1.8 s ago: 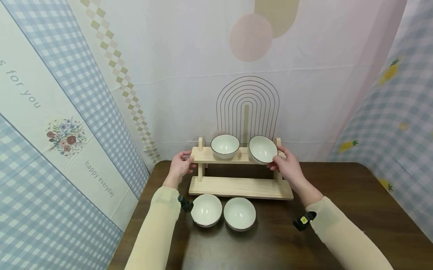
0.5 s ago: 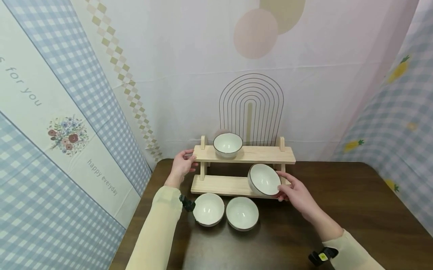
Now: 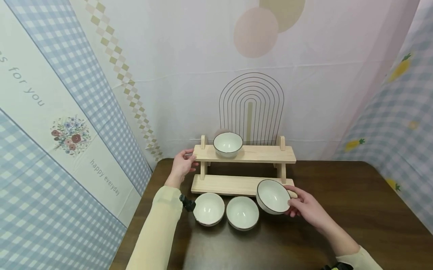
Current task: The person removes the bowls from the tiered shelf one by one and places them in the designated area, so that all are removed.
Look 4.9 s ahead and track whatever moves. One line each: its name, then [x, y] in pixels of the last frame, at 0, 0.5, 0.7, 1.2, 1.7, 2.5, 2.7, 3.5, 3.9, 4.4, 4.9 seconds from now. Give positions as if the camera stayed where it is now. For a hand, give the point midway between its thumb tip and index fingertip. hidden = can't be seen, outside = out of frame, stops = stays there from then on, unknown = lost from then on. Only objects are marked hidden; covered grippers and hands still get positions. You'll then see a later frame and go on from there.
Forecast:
white bowl with dark rim: [273, 197] [280, 212] [280, 215] [281, 213] [281, 215] [281, 214] [281, 214] [279, 217] stops
right hand: [287, 193] [291, 204] [291, 206] [291, 203] [290, 204] [289, 203] [289, 203] [290, 201] [291, 195] [279, 186] [263, 171]

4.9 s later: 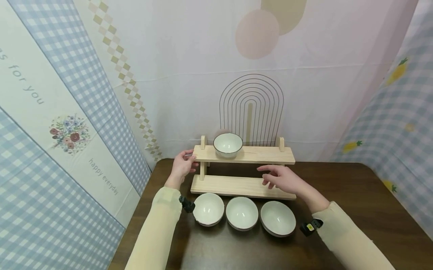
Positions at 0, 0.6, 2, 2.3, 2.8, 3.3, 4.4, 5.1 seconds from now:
white bowl with dark rim: [228, 146] [228, 146] [228, 146] [228, 145] [229, 145] [230, 146] [240, 158] [257, 181]
right hand: [262, 173] [253, 158] [241, 141] [242, 140] [242, 141] [244, 143] [253, 159] [271, 177]

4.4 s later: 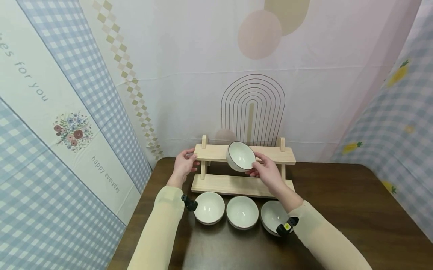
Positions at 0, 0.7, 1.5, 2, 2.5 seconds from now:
white bowl with dark rim: [241, 157] [258, 180] [296, 192] [314, 206] [316, 219]
right hand: [254, 157] [272, 176] [307, 187] [323, 198] [323, 208]

